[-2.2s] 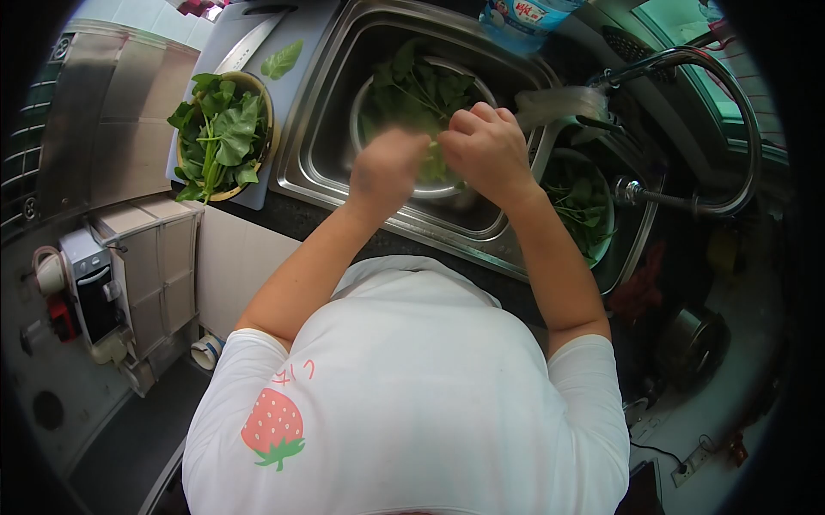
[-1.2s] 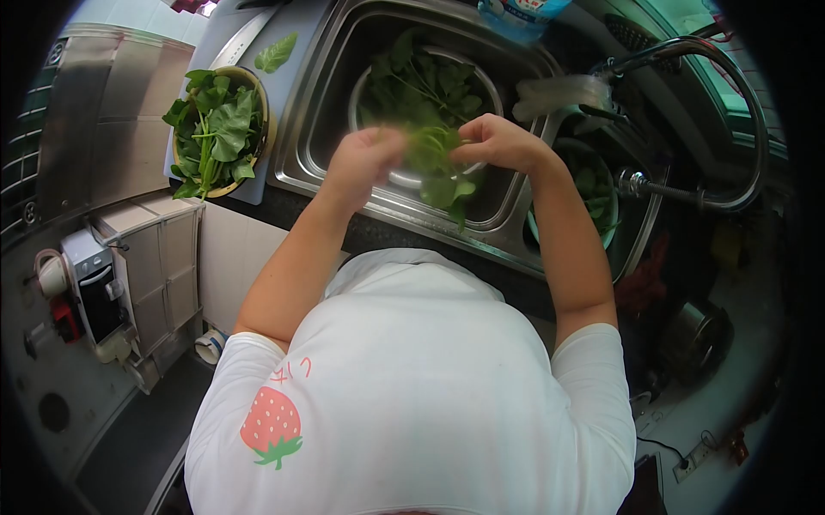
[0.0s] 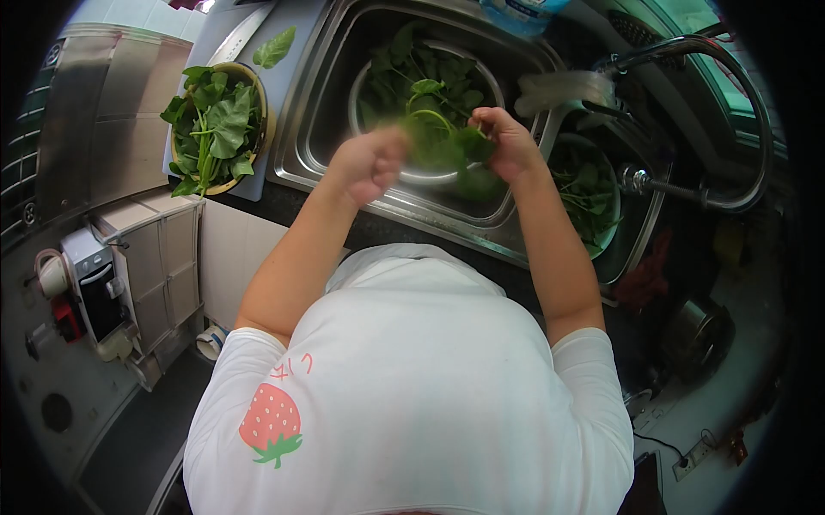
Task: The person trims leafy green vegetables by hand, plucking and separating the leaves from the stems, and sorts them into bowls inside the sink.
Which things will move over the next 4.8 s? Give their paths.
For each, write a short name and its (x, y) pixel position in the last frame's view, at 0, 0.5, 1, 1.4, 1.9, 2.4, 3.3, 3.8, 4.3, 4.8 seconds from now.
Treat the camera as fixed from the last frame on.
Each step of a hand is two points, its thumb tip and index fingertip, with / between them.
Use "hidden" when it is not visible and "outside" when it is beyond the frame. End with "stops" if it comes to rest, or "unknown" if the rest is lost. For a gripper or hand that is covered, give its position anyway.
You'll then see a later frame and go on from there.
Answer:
leafy green stalks: (432, 135) (409, 123) (406, 137) (428, 154) (351, 132) (128, 125) hidden hidden hidden hidden
handful of green leaves: (477, 154) (496, 174) (460, 193) (450, 199) (548, 189) (562, 202) hidden hidden hidden hidden
bunch of broad green leaves: (226, 122) (226, 122) (226, 122) (226, 122) (226, 122) (226, 122) (155, 112) (203, 113) (206, 126) (206, 126)
leafy green stalks: hidden hidden hidden hidden hidden hidden hidden hidden (426, 103) (416, 84)
left hand: (394, 129)/(400, 141) (387, 140)/(390, 155) (399, 152)/(401, 166) (424, 152)/(424, 166) (336, 141)/(345, 154) (135, 140)/(140, 143) (155, 128)/(159, 117) (213, 139)/(203, 126) (335, 143)/(340, 126) (429, 112)/(430, 114)
right hand: (482, 114)/(477, 117) (485, 112)/(471, 120) (433, 142)/(429, 153) (475, 139)/(475, 142) (581, 169)/(585, 184) (546, 219)/(559, 203) (521, 151)/(519, 139) (494, 145)/(493, 139) (461, 124)/(463, 114) (425, 149)/(427, 153)

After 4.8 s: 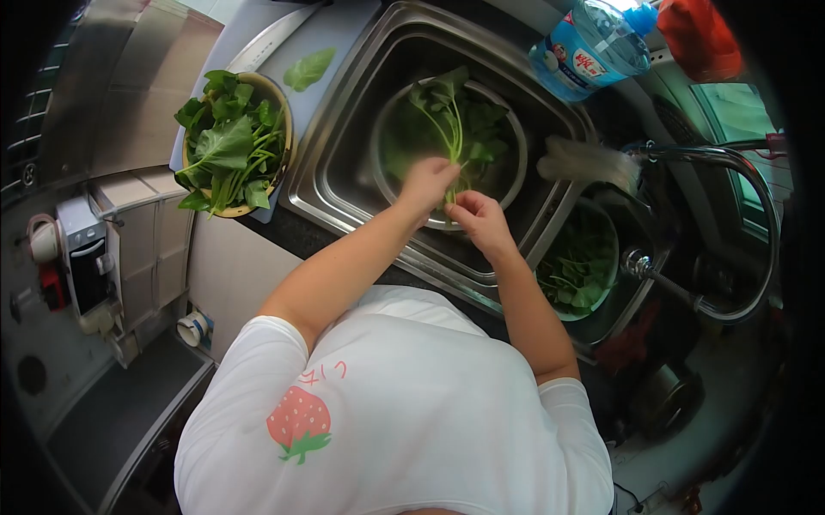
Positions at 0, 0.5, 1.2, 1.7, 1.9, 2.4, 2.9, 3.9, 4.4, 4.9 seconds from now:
leafy green stalks: (450, 135) (465, 155) (478, 162) (459, 188) (459, 188) (440, 189) (444, 181) (457, 168) (449, 165) (446, 166)
left hand: (457, 168)/(457, 168) (438, 192)/(440, 184) (437, 196)/(434, 193) (441, 196)/(444, 195) (442, 194)/(445, 198) (418, 187)/(423, 200) (425, 188)/(429, 199) (443, 194)/(439, 190) (441, 184)/(434, 174) (427, 184)/(437, 169)
right hand: (447, 207)/(448, 210) (484, 174)/(481, 166) (507, 167)/(506, 168) (475, 181)/(477, 181) (484, 174)/(483, 175) (466, 168)/(458, 167) (488, 155)/(483, 156) (466, 219)/(465, 222) (470, 181)/(471, 176) (470, 179)/(472, 171)

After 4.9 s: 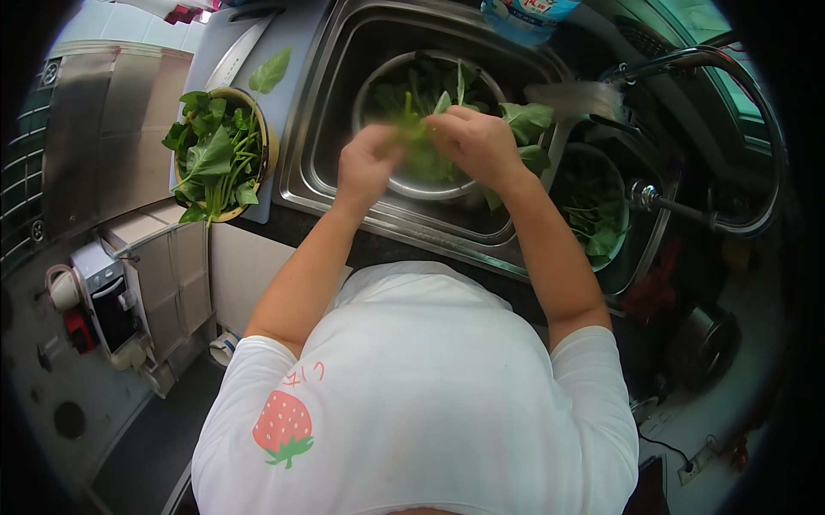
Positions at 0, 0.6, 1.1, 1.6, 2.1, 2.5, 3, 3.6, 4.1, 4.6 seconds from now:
leafy green stalks: (415, 129) (424, 144) (429, 159) (394, 138) (389, 144) (224, 134) (224, 148) stops
handful of green leaves: (525, 133) (490, 159) (481, 161) (523, 138) (512, 148) (602, 222) (575, 194) hidden hidden hidden
leafy green stalks: hidden hidden hidden hidden hidden hidden hidden (419, 133) (463, 117) (450, 138)
left hand: (400, 150)/(406, 133) (387, 157)/(394, 144) (397, 170)/(405, 158) (394, 154)/(389, 143) (399, 155)/(398, 149) (237, 143)/(210, 124) (235, 130)/(222, 101) (396, 163)/(400, 159) (437, 149)/(441, 148) (431, 167)/(428, 153)
right hand: (438, 133)/(439, 126) (497, 92)/(490, 94) (490, 105)/(484, 105) (443, 129)/(442, 123) (464, 119)/(467, 121) (634, 168)/(631, 177) (560, 197)/(569, 187) (425, 168)/(432, 168) (456, 171)/(454, 172) (477, 138)/(474, 134)

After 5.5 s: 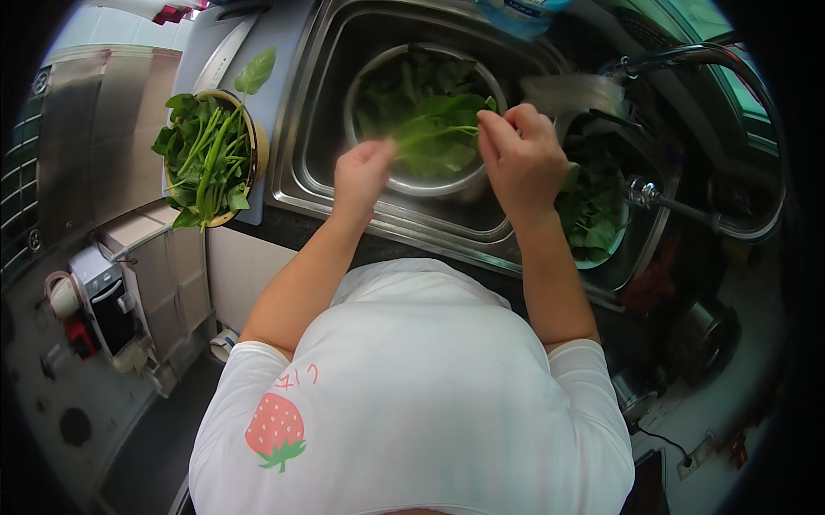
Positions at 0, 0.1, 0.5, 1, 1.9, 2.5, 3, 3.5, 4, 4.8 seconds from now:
leafy green stalks: (432, 131) (428, 134) (431, 139) (435, 138) (323, 112) (367, 106) (395, 117) (362, 105) (286, 106) (189, 128)
handful of green leaves: hidden (570, 161) (499, 181) (548, 138) (461, 166) (433, 211) (530, 143) (480, 159) (496, 180) (598, 187)
left hand: (391, 140)/(394, 153) (390, 142)/(394, 157) (395, 146)/(396, 163) (399, 148)/(400, 165) (348, 139)/(341, 158) (393, 141)/(401, 139) (400, 161)/(405, 159) (388, 148)/(398, 150) (330, 140)/(348, 139) (173, 161)/(160, 160)
right hand: (492, 126)/(494, 129) (487, 132)/(488, 136) (472, 132)/(475, 136) (462, 146)/(463, 136) (404, 163)/(419, 157) (406, 187)/(413, 186) (450, 153)/(455, 151) (501, 115)/(498, 118) (441, 188)/(440, 179) (607, 190)/(605, 191)

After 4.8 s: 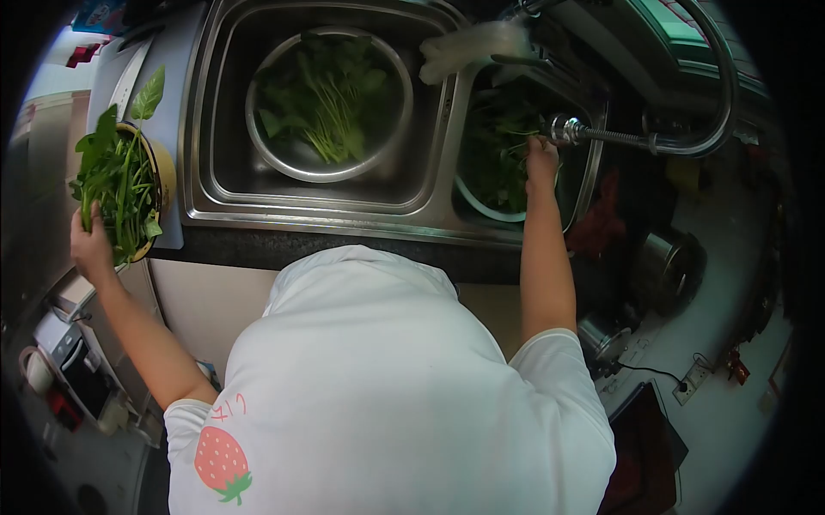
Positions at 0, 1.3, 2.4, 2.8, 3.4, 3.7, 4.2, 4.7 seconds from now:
green leaf with stem: hidden (449, 160) (312, 175) (162, 184) hidden hidden hidden hidden
small green sprig: hidden hidden (140, 126) (42, 253) (378, 162) (532, 172) hidden hidden
left hand: (91, 204)/(80, 207) (309, 160)/(323, 147) (145, 151)/(146, 140) (47, 260)/(45, 248) (345, 184)/(343, 166) (353, 144)/(338, 144) (349, 140)/(344, 143) (305, 120)/(310, 122)
right hand: (528, 137)/(527, 139) (475, 167)/(469, 155) (338, 163)/(327, 163) (185, 178)/(164, 162) (401, 140)/(392, 138) (523, 172)/(536, 164) (469, 168)/(489, 154) (506, 158)/(518, 142)

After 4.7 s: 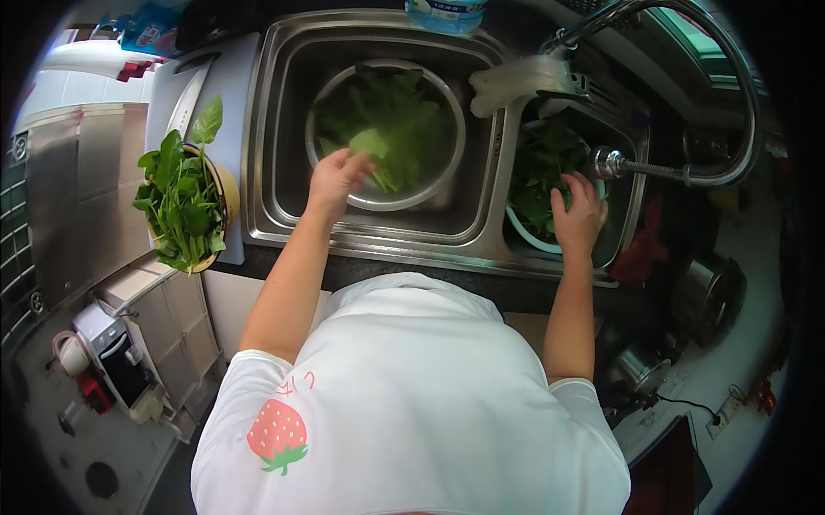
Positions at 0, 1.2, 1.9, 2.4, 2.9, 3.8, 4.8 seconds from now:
leafy green stalks: (380, 154) (368, 169) (354, 169) (328, 160) (382, 116) (329, 141) (377, 165)
handful of green leaves: hidden hidden (398, 230) (405, 223) (413, 217) (386, 248) (456, 167)
left hand: (364, 154)/(369, 155) (356, 151)/(359, 152) (335, 157)/(337, 158) (340, 160)/(338, 166) (374, 157)/(376, 153) (377, 223)/(373, 228) (363, 191)/(359, 189)
right hand: (553, 192)/(564, 176) (383, 175)/(382, 167) (384, 176)/(381, 182) (402, 163)/(415, 161) (378, 169)/(381, 179) (365, 188)/(363, 201) (407, 155)/(409, 156)

